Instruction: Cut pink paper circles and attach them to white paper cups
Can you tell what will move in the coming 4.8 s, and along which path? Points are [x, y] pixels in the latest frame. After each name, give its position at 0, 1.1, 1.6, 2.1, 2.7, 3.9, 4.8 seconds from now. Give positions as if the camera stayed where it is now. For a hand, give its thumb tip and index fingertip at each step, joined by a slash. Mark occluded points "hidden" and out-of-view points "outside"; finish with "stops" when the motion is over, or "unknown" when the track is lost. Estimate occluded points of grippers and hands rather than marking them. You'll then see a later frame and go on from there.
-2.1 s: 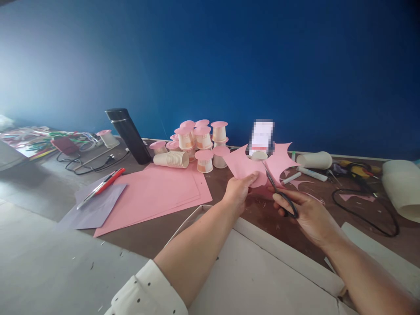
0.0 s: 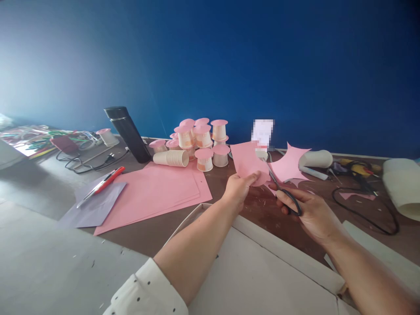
right hand: [276, 192]/[270, 186] [276, 192]/[271, 191] [276, 193]/[274, 199] [276, 192]/[269, 188] stops

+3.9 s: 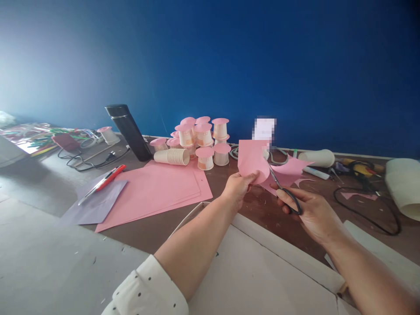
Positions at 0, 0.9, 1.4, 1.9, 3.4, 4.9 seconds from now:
pink paper piece: [255, 164] [256, 164] [259, 166] [259, 166] [261, 166] [261, 171]

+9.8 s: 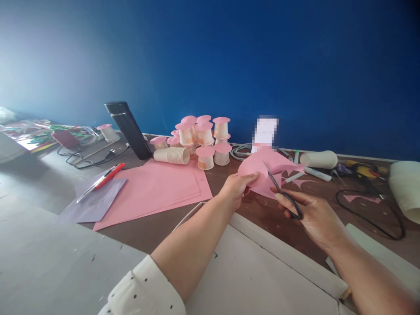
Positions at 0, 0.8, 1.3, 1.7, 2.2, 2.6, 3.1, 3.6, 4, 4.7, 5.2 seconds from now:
left hand: [262, 171]/[254, 175] [263, 171]/[254, 174] [261, 171]/[253, 176] [263, 172]/[255, 175] [268, 177]/[263, 180] [268, 177]/[261, 180] [267, 176]/[260, 179] [266, 175]/[257, 178] [265, 175]/[256, 178] [264, 174]/[255, 177] [254, 164]/[250, 173]

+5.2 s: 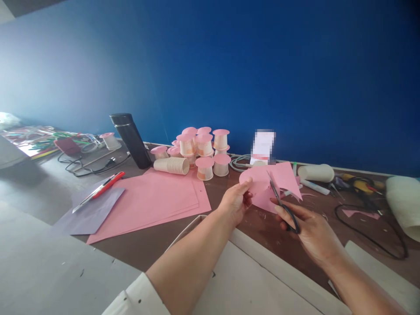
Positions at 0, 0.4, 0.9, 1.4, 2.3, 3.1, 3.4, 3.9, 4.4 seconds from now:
left hand: [252, 177]/[249, 185] [262, 182]/[259, 187] [262, 184]/[255, 191] stops

